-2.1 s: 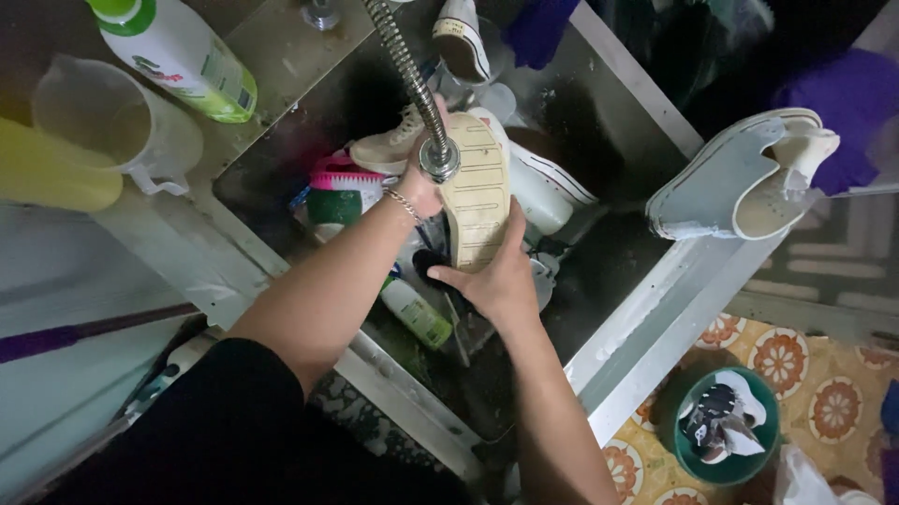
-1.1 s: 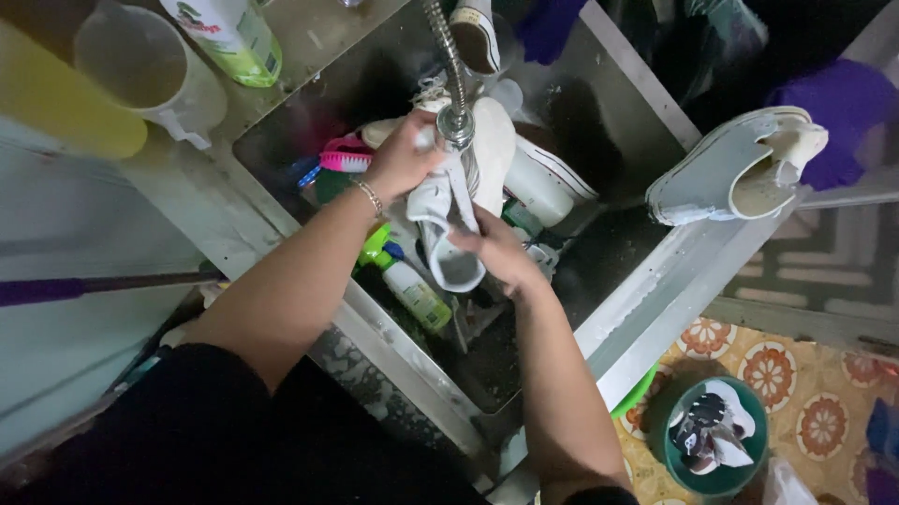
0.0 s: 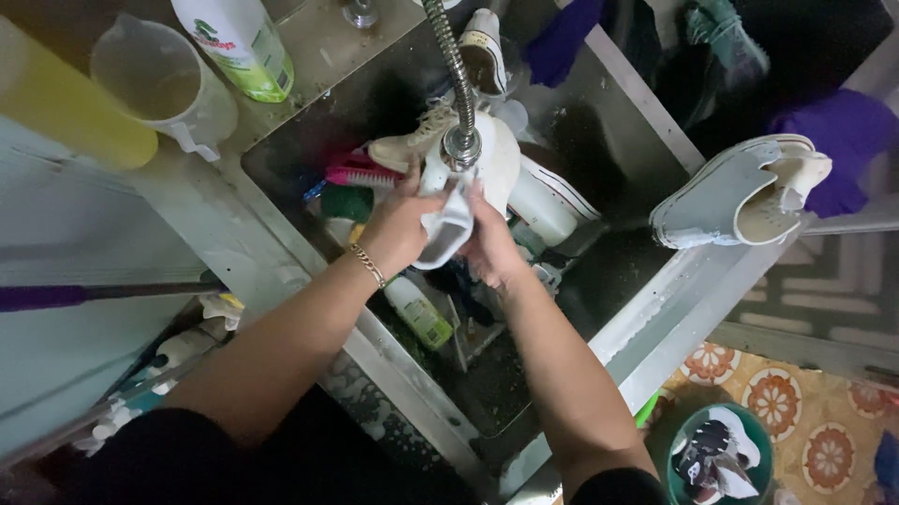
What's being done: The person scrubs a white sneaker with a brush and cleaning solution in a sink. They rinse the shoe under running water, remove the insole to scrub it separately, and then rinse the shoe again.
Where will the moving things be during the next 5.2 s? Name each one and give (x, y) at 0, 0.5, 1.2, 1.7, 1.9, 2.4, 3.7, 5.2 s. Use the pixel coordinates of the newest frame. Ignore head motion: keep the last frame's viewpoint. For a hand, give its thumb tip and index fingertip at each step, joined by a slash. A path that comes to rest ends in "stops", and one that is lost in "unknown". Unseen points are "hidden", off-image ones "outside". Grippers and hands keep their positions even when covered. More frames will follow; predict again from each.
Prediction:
white sneaker with black stripe and cream sole: (449, 199) (471, 191) (501, 173) (504, 167) (507, 169) (481, 183) (545, 171) (532, 176)
left hand: (425, 221)/(453, 187) (444, 203)/(425, 162) (445, 167)/(450, 180) (454, 160)/(456, 162) (452, 162)/(456, 164) (431, 173)/(431, 186) (482, 177)/(468, 182) (484, 193)/(447, 151)
right hand: (474, 174)/(456, 179) (457, 194)/(490, 194) (488, 196)/(524, 183) (490, 201)/(529, 181) (488, 198)/(527, 182) (472, 206)/(503, 196) (500, 197)/(567, 187) (495, 182)/(535, 179)

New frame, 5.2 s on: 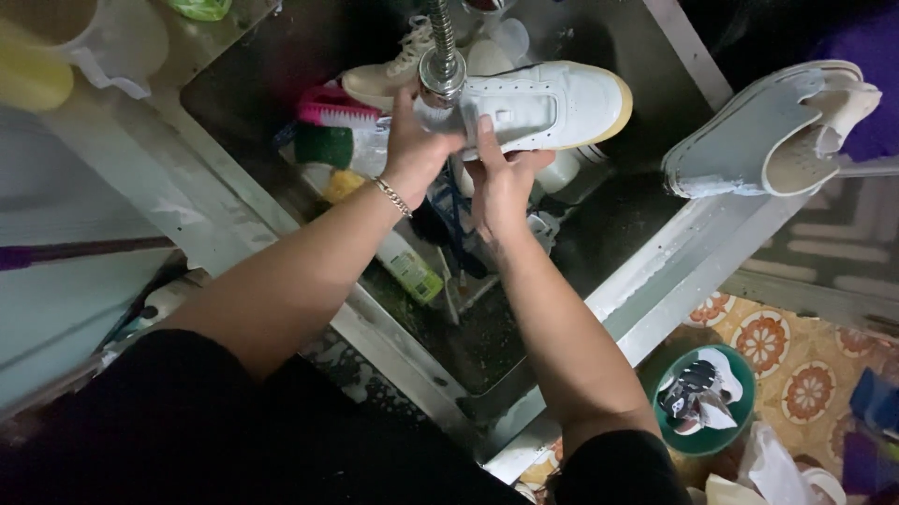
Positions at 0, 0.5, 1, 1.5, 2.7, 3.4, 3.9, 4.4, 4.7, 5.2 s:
white sneaker with black stripe and cream sole: (531, 111) (526, 113) (580, 124) (553, 205) (504, 107) (498, 144) (510, 142) stops
flexible chrome faucet: (442, 74) (442, 74) (442, 74) (442, 74) (465, 106) stops
left hand: (475, 132)/(432, 81) (429, 133)/(442, 99) (459, 121)/(461, 123) (437, 87)/(435, 67) (475, 177)/(458, 104) (467, 137)/(459, 147) (494, 133)/(481, 139) (508, 166)/(483, 161) (515, 148)/(499, 154) (501, 135)/(497, 130)
right hand: (487, 119)/(534, 114) (491, 107)/(524, 107) (521, 145)/(589, 122) (516, 202)/(604, 164) (468, 134)/(480, 136) (499, 101)/(538, 121) (505, 99)/(554, 117) (529, 107)/(539, 139) (526, 104)/(550, 136) (512, 101)/(556, 126)

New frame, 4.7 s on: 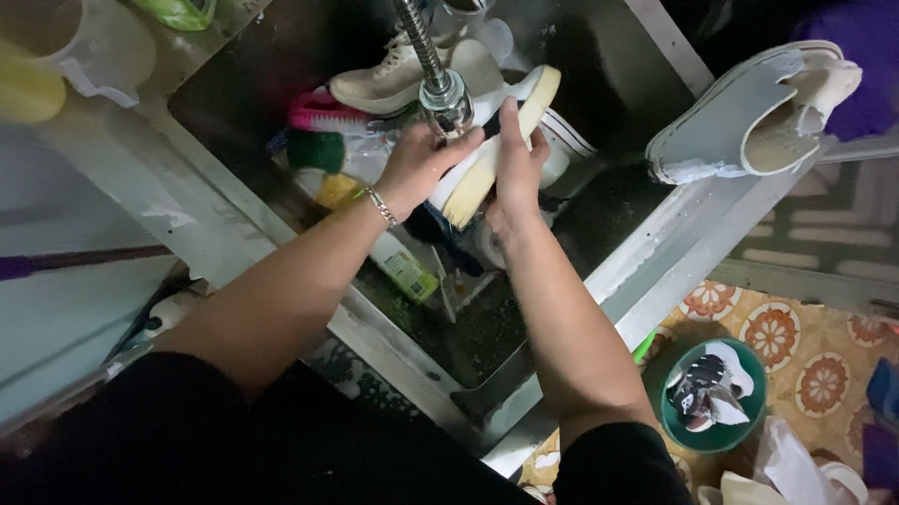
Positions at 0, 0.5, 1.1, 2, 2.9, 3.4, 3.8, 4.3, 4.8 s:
white sneaker with black stripe and cream sole: (489, 146) (490, 142) (506, 132) (504, 136) (501, 138) (506, 135) (513, 133) (497, 140) (446, 182)
left hand: (495, 140)/(481, 147) (484, 130)/(481, 126) (450, 126)/(457, 129) (483, 115)/(470, 114) (507, 123)/(484, 139) (514, 134)/(494, 136) (504, 165)/(467, 178) (430, 129)/(432, 134) (435, 133)/(444, 124)
right hand: (503, 96)/(534, 130) (489, 94)/(538, 119) (482, 118)/(549, 104) (517, 102)/(553, 113) (511, 94)/(551, 118) (513, 91)/(550, 113) (522, 83)/(537, 112) (522, 90)/(518, 111) (454, 123)/(436, 135)

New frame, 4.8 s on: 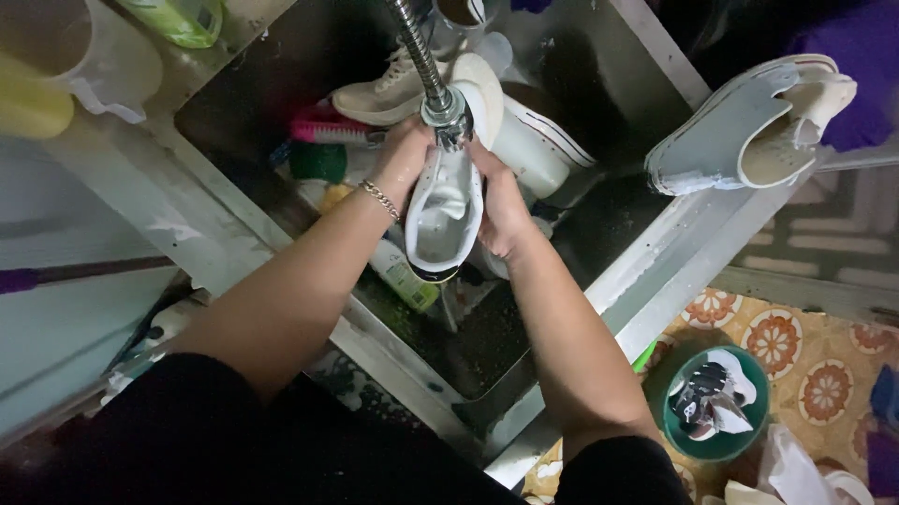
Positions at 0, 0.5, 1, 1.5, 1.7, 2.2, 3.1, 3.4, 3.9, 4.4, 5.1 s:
white sneaker with black stripe and cream sole: (447, 194) (451, 189) (478, 161) (504, 147) (524, 130) (564, 167) (379, 217) stops
bundle of white shoelaces: hidden hidden hidden hidden hidden hidden (410, 144) (419, 138) (469, 175) (466, 211) (495, 236)
left hand: (436, 146)/(445, 137) (455, 145)/(448, 133) (496, 142)/(468, 123) (449, 155)/(433, 144) (483, 147)/(495, 93) (486, 157)/(479, 144) (281, 200)/(267, 191) (279, 201)/(267, 193) (313, 191)/(314, 184) (458, 153)/(491, 165) (460, 139)/(459, 132)
right hand: (456, 137)/(437, 148) (440, 166)/(449, 155) (476, 147)/(494, 139) (500, 127)/(527, 127) (524, 120)/(551, 115) (583, 177)/(612, 154) (395, 159)/(403, 157) (424, 158)/(428, 152) (515, 170)/(501, 161) (484, 190)/(470, 205) (516, 159)/(526, 136)

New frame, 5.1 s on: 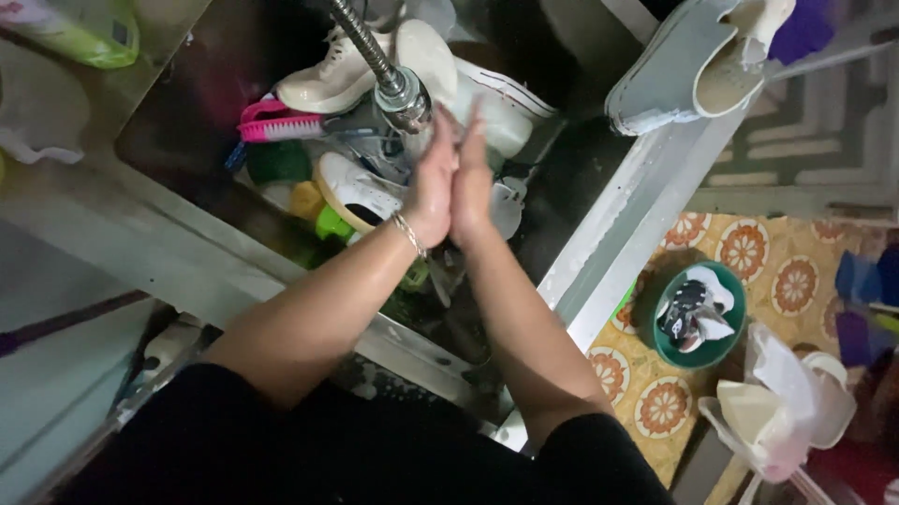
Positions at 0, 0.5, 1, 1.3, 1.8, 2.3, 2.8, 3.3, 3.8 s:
bundle of white shoelaces: (471, 202) (484, 208) (472, 209) (490, 215) (473, 221) (453, 227) hidden hidden hidden
left hand: (419, 110)/(416, 102) (419, 134)/(406, 117) (434, 120)/(442, 129) (496, 144)/(504, 174) (455, 169)/(506, 148) (451, 175)/(505, 167) (436, 229)/(472, 188) (441, 177)/(498, 164) (511, 248)/(505, 163)
right hand: (479, 123)/(485, 96) (475, 210)/(488, 202) (483, 205)/(488, 197) (464, 212)/(484, 175) (413, 224)/(432, 151) (452, 208)/(477, 138) (449, 222)/(486, 143) (444, 228)/(473, 152) (388, 239)/(434, 153)

